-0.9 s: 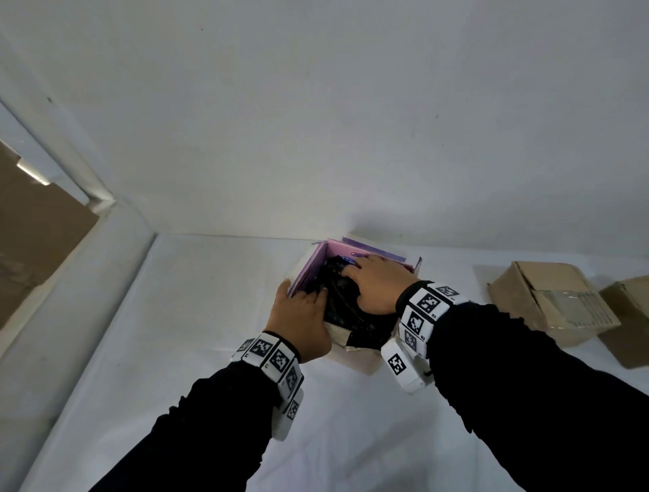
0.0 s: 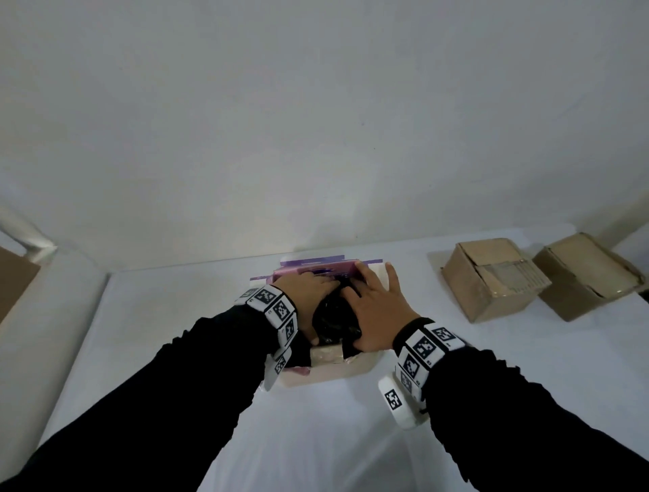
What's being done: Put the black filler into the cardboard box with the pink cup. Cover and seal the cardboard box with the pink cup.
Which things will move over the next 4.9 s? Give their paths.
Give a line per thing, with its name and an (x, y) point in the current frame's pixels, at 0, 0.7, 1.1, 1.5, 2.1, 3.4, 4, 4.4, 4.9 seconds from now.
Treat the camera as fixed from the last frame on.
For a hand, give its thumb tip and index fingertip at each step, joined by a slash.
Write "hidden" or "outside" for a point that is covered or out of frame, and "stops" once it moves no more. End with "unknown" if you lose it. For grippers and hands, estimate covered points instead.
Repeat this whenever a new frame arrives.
cardboard box with pink and purple interior: (327, 320) (329, 319) (321, 321) (321, 321) (322, 324) (323, 312) (332, 324) (330, 339) (329, 334)
black filler: (334, 314) (333, 312) (326, 316) (322, 318) (326, 346) stops
left hand: (317, 346)/(335, 292) (321, 331)/(328, 304) (331, 365)/(329, 336) (325, 370)/(324, 328) (313, 367)/(250, 311) (295, 334)/(278, 293) (302, 351)/(284, 322) (282, 347)/(287, 352) (285, 362)/(281, 367)
right hand: (353, 341)/(343, 289) (356, 328)/(358, 314) (351, 338)/(358, 329) (343, 351)/(359, 339) (375, 327)/(400, 294) (348, 269)/(355, 248) (378, 288)/(365, 279) (390, 333)/(388, 320) (390, 360)/(387, 354)

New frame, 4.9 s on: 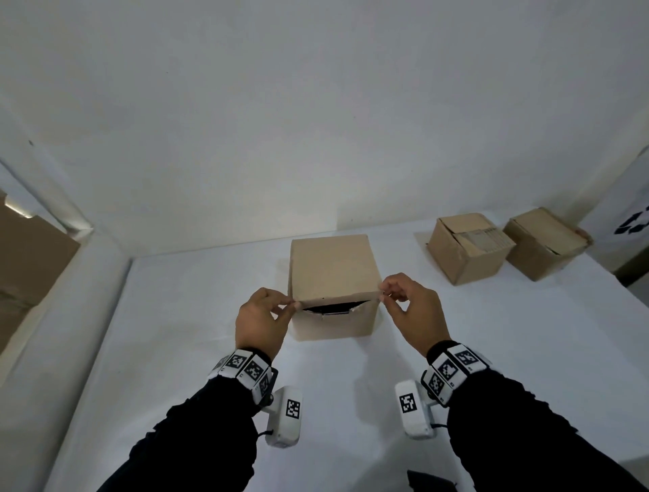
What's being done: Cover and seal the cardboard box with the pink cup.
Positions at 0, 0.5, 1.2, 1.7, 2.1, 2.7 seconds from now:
cardboard box with pink and purple interior: (334, 284) (334, 283) (332, 280) (332, 280) (333, 278) (333, 267)
left hand: (299, 304)/(296, 306) (299, 314)/(300, 307) (315, 308)/(310, 296) (315, 315)/(319, 298) (326, 313)/(318, 299) (312, 295)/(317, 286)
right hand: (384, 298)/(382, 291) (374, 313)/(377, 304) (348, 317)/(346, 318) (350, 310)/(345, 312) (348, 311)/(350, 307) (347, 291)/(358, 280)

